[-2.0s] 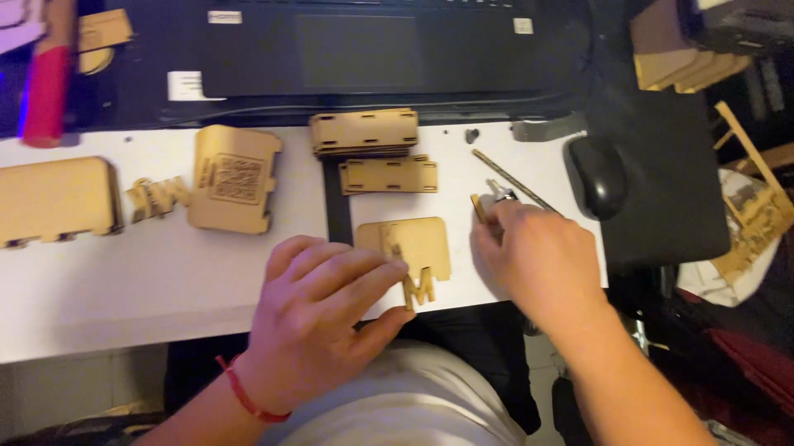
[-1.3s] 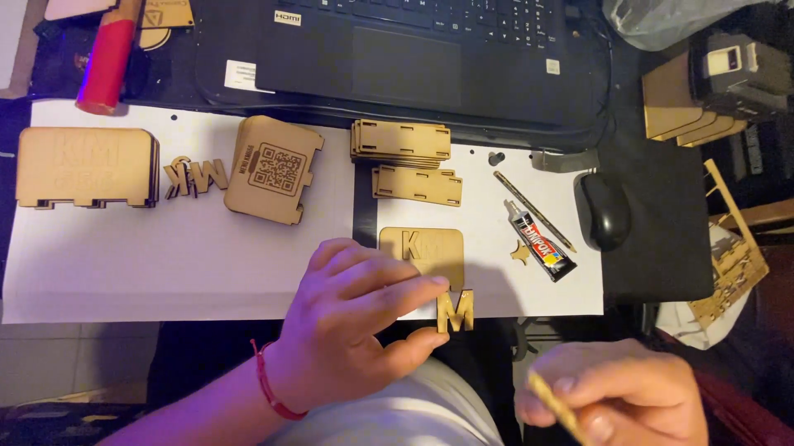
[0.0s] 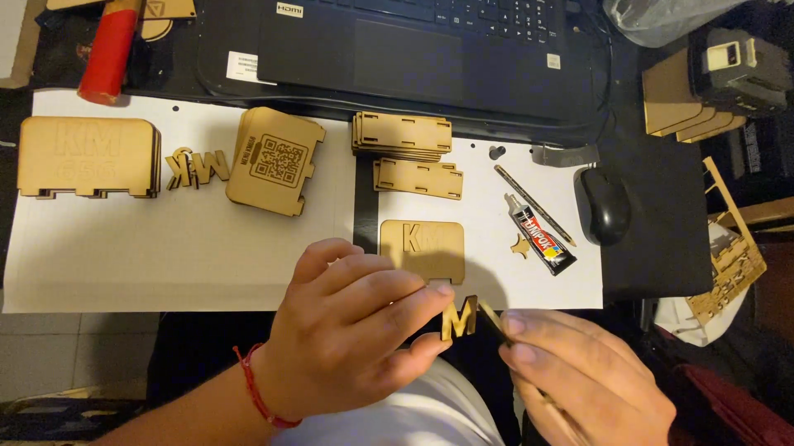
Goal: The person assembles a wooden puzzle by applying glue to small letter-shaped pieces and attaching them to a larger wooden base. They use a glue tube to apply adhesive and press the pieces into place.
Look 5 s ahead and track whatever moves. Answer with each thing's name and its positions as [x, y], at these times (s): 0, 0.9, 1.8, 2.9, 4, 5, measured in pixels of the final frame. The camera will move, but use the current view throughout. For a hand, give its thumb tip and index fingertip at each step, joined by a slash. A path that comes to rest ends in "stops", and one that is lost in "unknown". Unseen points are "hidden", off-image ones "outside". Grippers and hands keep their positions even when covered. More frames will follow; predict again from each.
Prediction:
wooden letter M: [459, 318] [457, 312] [459, 318] [465, 354] [476, 376] [478, 361]
thin wooden applicator stick: [519, 352] [485, 364] [474, 367] [498, 377] [508, 387] [484, 380]
left hand: [446, 317]/[444, 298] [447, 320]/[446, 292] [445, 329]/[447, 294] [450, 382]/[449, 324] [456, 403]/[469, 341] [469, 387]/[466, 335]
right hand: [503, 363]/[518, 351] [495, 393]/[486, 370] [495, 409]/[479, 389] [517, 414]/[512, 409] [524, 418]/[526, 411] [500, 411]/[495, 410]

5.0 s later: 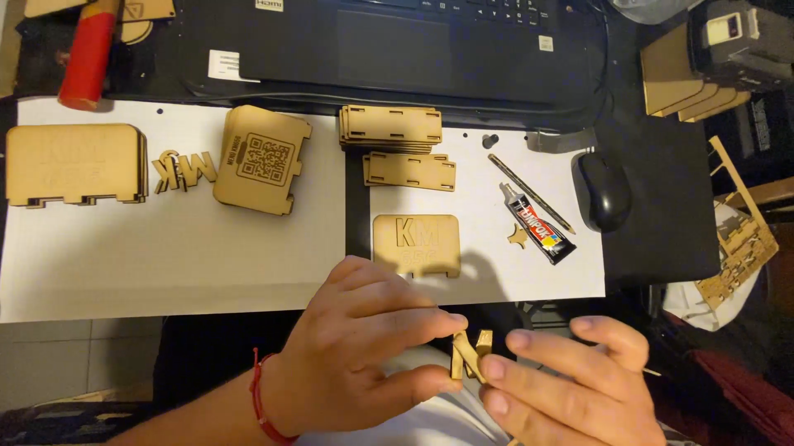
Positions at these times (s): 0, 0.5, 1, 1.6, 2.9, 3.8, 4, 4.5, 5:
wooden letter M: [470, 354] [466, 350] [468, 352] [472, 357] [470, 361] [469, 359] [466, 355] [470, 365] [474, 372]
thin wooden applicator stick: [481, 373] [482, 376] [473, 383] [479, 377] [486, 380] [486, 393] [474, 405] [488, 403] [516, 383]
left hand: [461, 381]/[457, 328] [456, 366]/[452, 327] [455, 374]/[452, 328] [461, 370]/[457, 331] [459, 377]/[453, 337] [459, 382]/[453, 330] [455, 372]/[447, 332] [452, 381]/[454, 338] [456, 407]/[454, 339]
right hand: [498, 404]/[492, 403] [495, 398]/[485, 395] [495, 401]/[480, 398] [499, 397]/[482, 405] [506, 404]/[503, 381] [507, 421]/[503, 406] [494, 429]/[488, 421] [521, 433]/[507, 432] [520, 412]/[528, 427]

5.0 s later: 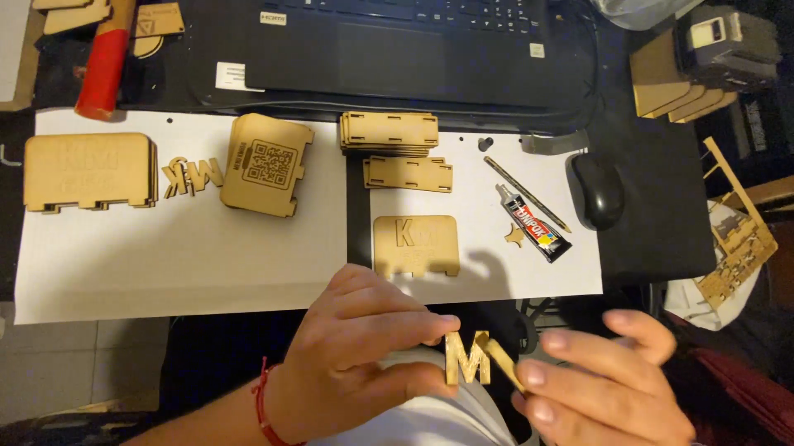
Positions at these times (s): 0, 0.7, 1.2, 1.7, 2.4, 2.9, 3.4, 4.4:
wooden letter M: [468, 357] [468, 357] [465, 361] [469, 365] [478, 377] [480, 381] [479, 371] hidden
thin wooden applicator stick: [511, 372] [507, 404] [498, 403] [479, 413] [489, 423] [508, 418] [523, 397] hidden
left hand: [451, 390]/[448, 325] [460, 393]/[450, 328] [457, 384]/[450, 342] [459, 389]/[448, 342] [471, 397]/[459, 349] [457, 386]/[464, 350] [459, 383]/[465, 348] [327, 319]/[334, 306]
right hand: [516, 401]/[522, 412] [528, 424]/[526, 434] [521, 422]/[515, 419] [507, 437]/[502, 423] [512, 430]/[502, 429] [536, 440]/outside [516, 396]/[523, 388] [569, 393]/[595, 383]

